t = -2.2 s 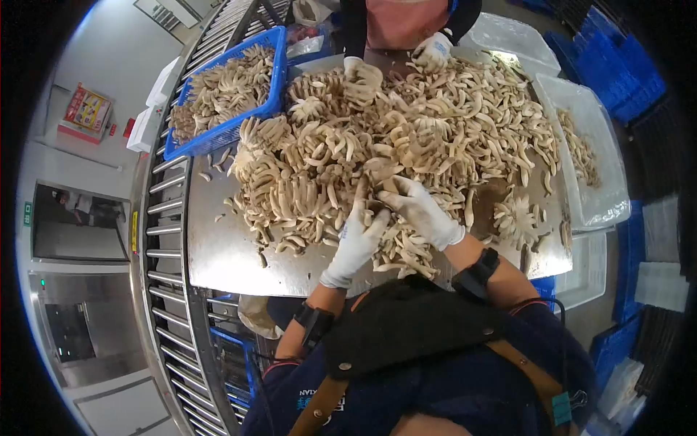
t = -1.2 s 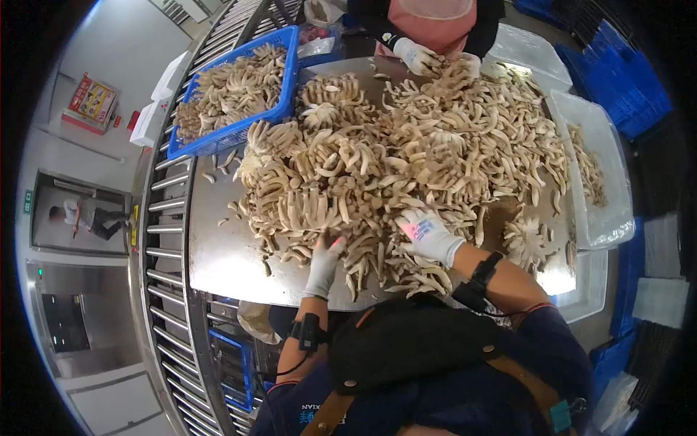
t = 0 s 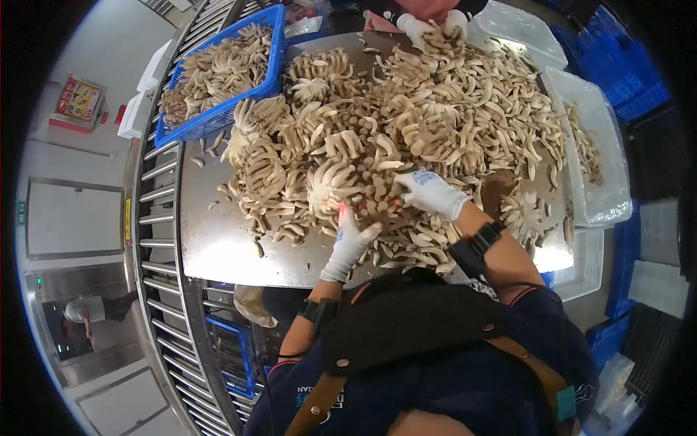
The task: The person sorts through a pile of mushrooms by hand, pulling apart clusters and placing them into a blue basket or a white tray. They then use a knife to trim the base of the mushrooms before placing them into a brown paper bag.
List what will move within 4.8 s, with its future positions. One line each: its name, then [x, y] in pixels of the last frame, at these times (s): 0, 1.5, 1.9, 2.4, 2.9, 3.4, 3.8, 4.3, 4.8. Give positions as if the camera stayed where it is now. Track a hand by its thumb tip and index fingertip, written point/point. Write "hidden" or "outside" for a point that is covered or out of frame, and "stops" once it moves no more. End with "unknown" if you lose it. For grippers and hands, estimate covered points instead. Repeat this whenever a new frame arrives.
fan-shaped mushroom cluster with pale base: [332, 185] [325, 198] stops
brown-capped mushroom cluster: [377, 197] [399, 211] [387, 206] [389, 228] [387, 248] [386, 245] [368, 238] hidden hidden
left hand: [379, 223]/[352, 191] [374, 207]/[381, 193] [368, 207]/[380, 198] [378, 229]/[384, 227] [386, 243]/[388, 233] [386, 242]/[385, 237] [368, 231]/[369, 225] [383, 215]/[373, 201] [392, 193]/[392, 174]
right hand: [408, 200]/[399, 182] [390, 226]/[381, 198] [390, 197]/[393, 178] [381, 213]/[377, 193] [381, 237]/[377, 223] [382, 239]/[379, 233] [374, 234]/[375, 224] [421, 185]/[417, 172] [412, 189]/[409, 168]

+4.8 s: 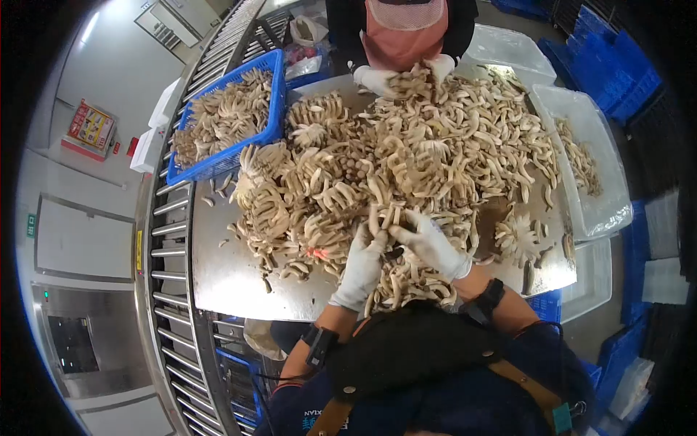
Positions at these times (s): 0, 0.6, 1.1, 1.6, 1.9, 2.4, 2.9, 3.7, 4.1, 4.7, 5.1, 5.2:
beige mushroom cluster: hidden [393, 175] [382, 224] [343, 240] [343, 240] [362, 241] [375, 242] [363, 254] [359, 252] hidden hidden hidden
large long-stemmed mushroom cluster: hidden hidden hidden hidden hidden hidden hidden hidden hidden [432, 239] [398, 234] [396, 234]
left hand: [381, 230]/[381, 213] [348, 236]/[351, 224] [371, 249]/[387, 238] [358, 246]/[364, 235] [358, 245]/[361, 235] [374, 249]/[373, 236] [376, 252]/[378, 243] [383, 266]/[387, 261] [366, 250]/[369, 251] [422, 263]/[408, 232] [385, 230]/[396, 227] [381, 229]/[394, 225]
right hand: [397, 226]/[396, 206] [390, 209]/[390, 187] [398, 227]/[387, 211] [369, 241]/[369, 218] [369, 240]/[368, 227] [376, 237]/[371, 230] [379, 245]/[374, 235] [387, 255]/[379, 242] [394, 236]/[399, 210] [445, 251]/[443, 219] [460, 240]/[463, 214] [429, 248]/[431, 219]

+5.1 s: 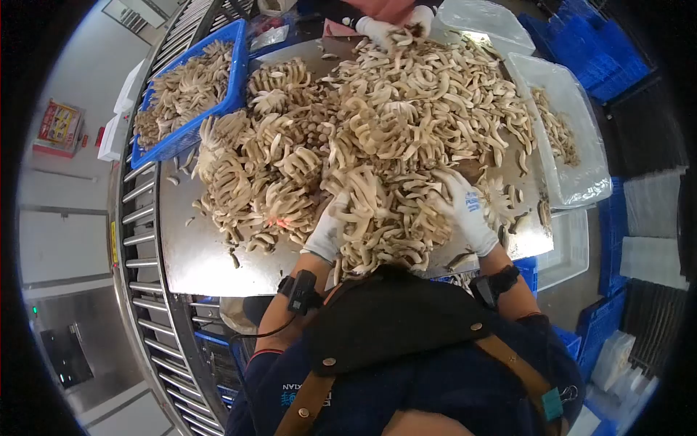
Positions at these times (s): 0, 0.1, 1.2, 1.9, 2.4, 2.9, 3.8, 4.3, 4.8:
large long-stemmed mushroom cluster: [363, 197] [359, 197] [339, 212] [331, 206] [318, 217] [334, 225] [317, 217] [310, 216] [305, 214]
left hand: [348, 194]/[360, 191] [342, 193]/[357, 188] [303, 212]/[326, 200] [309, 199]/[335, 188] [299, 211]/[328, 202] [316, 207]/[333, 205] [342, 226]/[338, 207] [331, 224]/[328, 216] [331, 217]/[329, 197]
right hand: [428, 202]/[431, 175] [394, 210]/[396, 180] [371, 175]/[380, 167] [355, 202]/[349, 184] [353, 190]/[346, 187] [344, 197]/[343, 188] [342, 239]/[317, 213] [355, 194]/[351, 188] [354, 198]/[349, 184]

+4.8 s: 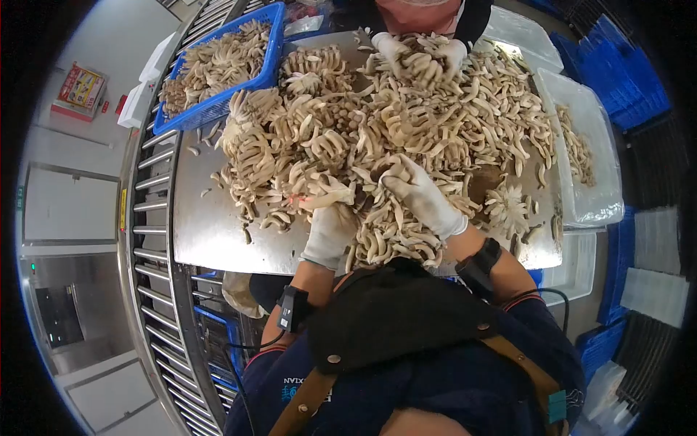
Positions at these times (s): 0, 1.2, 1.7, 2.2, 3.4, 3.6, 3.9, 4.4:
large long-stemmed mushroom cluster: [330, 193] [356, 186] [359, 195] [366, 196] hidden hidden hidden hidden
left hand: [355, 200]/[356, 179] [375, 209]/[370, 182] [371, 216]/[377, 203] [374, 217]/[380, 205] [371, 208]/[372, 183] [359, 202]/[363, 182] [366, 210]/[367, 191] [364, 200]/[364, 183]
right hand: [385, 180]/[379, 167] [369, 206]/[367, 175] [378, 200]/[371, 184] [377, 202]/[379, 168] [380, 190]/[383, 162] [380, 203]/[376, 175] [377, 191]/[372, 174] [385, 183]/[384, 176]

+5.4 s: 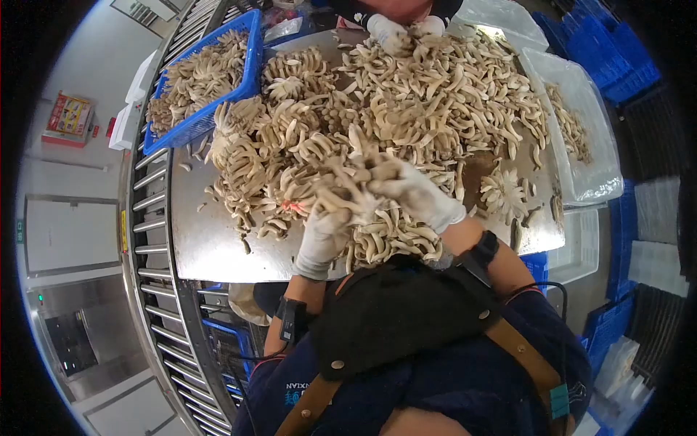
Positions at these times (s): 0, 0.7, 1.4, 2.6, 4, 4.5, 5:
branching beige mushroom cluster: [347, 193] [359, 195] [370, 199] hidden hidden hidden hidden
thick-stemmed tan mushroom cluster: hidden hidden hidden [384, 169] [350, 171] [353, 177] [357, 180]
left hand: [337, 208]/[341, 182] [356, 208]/[360, 193] [380, 214]/[378, 200] [381, 186]/[374, 156] [351, 187]/[353, 164] [355, 197]/[352, 172] [359, 204]/[359, 187]
right hand: [377, 191]/[366, 160] [376, 187]/[374, 148] [376, 206]/[380, 180] [395, 171]/[404, 133] [378, 180]/[377, 165] [378, 174]/[376, 163] [378, 179]/[374, 165]

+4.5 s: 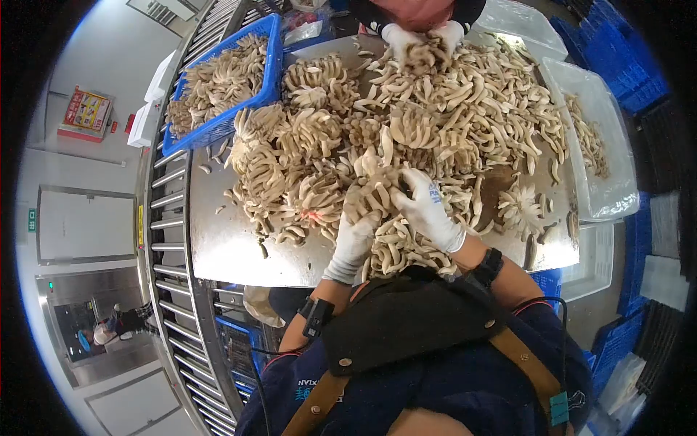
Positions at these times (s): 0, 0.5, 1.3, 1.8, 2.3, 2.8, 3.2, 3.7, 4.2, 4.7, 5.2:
thick-stemmed tan mushroom cluster: [371, 193] [376, 196] [396, 225] [390, 210] [390, 203] [403, 208] [405, 209] [406, 216] hidden hidden hidden
small beige mushroom cluster: hidden hidden hidden hidden hidden hidden hidden hidden [366, 153] [368, 185] [387, 210]
left hand: [373, 213]/[371, 187] [377, 220]/[378, 202] [392, 233]/[395, 226] [386, 227]/[384, 214] [380, 217]/[373, 198] [403, 228]/[405, 221] [403, 225]/[405, 218] [401, 224]/[401, 217] [401, 237]/[397, 215] [370, 189]/[380, 183] [380, 210]/[382, 209]
right hand: [397, 190]/[395, 179] [397, 197]/[393, 181] [404, 226]/[395, 198] [406, 218]/[404, 203] [403, 210]/[400, 200] [412, 211]/[407, 195] [406, 222]/[404, 214] [410, 217]/[403, 208] [376, 179]/[366, 156] [396, 190]/[393, 182] [387, 198]/[380, 188]

